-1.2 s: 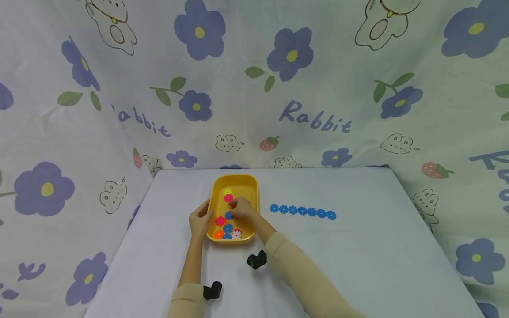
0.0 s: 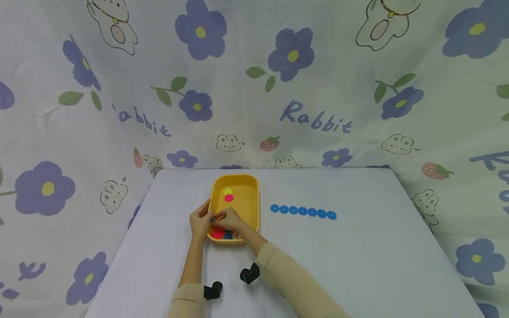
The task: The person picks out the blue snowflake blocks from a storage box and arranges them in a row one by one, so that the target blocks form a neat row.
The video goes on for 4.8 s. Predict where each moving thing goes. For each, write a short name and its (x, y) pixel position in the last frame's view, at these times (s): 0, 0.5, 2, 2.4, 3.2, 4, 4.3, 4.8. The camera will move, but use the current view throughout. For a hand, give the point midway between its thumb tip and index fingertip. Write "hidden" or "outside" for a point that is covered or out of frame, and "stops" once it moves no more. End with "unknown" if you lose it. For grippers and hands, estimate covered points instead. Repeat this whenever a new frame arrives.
blue snowflake block: (213, 219) (222, 216) (260, 196) (280, 195) (336, 204) (341, 216) stops
right hand: (207, 223) (216, 216) (258, 195) (279, 194) (338, 205) (346, 218) (347, 217) (337, 214)

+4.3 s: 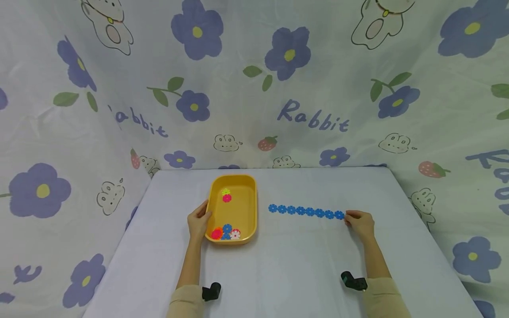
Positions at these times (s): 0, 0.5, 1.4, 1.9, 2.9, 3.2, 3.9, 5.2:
blue snowflake block: (227, 228) (227, 228) (227, 228) (227, 228) hidden hidden (220, 229) (268, 202)
right hand: (345, 216) (335, 213) (242, 209) (221, 217) (215, 236) (212, 240) (214, 224) (269, 202)

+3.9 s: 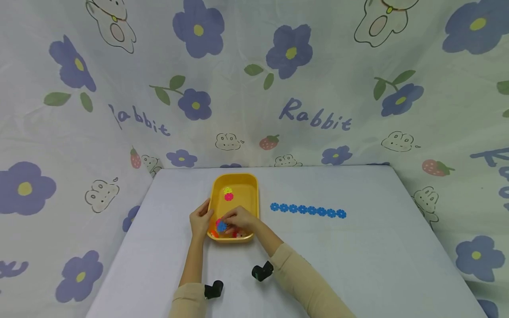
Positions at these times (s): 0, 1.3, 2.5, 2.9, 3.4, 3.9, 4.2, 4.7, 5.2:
blue snowflake block: (222, 227) (270, 201) (356, 215) (353, 216) stops
right hand: (216, 223) (271, 201) (357, 217) (358, 217) (357, 217) (357, 217) (358, 217) (339, 213) (283, 212)

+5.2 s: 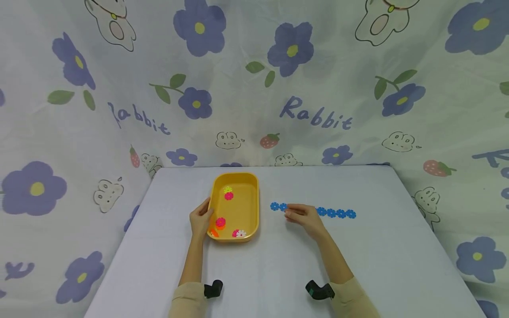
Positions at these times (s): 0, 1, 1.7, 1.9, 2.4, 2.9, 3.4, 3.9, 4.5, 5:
blue snowflake block: hidden hidden hidden (217, 233) (217, 233) (217, 233) (217, 231) hidden hidden (233, 210)
right hand: (283, 212) (227, 208) (213, 228) (210, 224) (226, 202) (221, 221) (210, 226) (206, 231) (219, 214) (227, 204)

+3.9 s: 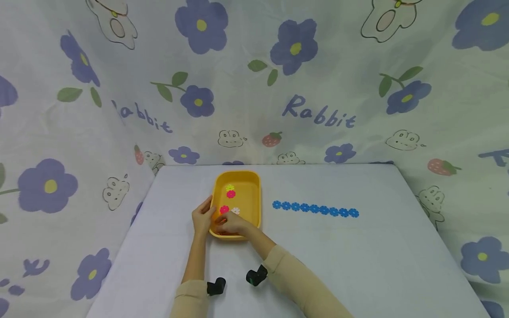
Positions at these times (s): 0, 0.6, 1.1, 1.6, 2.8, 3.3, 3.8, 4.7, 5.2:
blue snowflake block: hidden hidden (235, 209) (234, 204) (240, 203) (279, 200) (319, 198) (367, 213) (367, 214)
right hand: (208, 230) (221, 213) (229, 203) (231, 202) (237, 201) (276, 200) (319, 199) (368, 213) (371, 216)

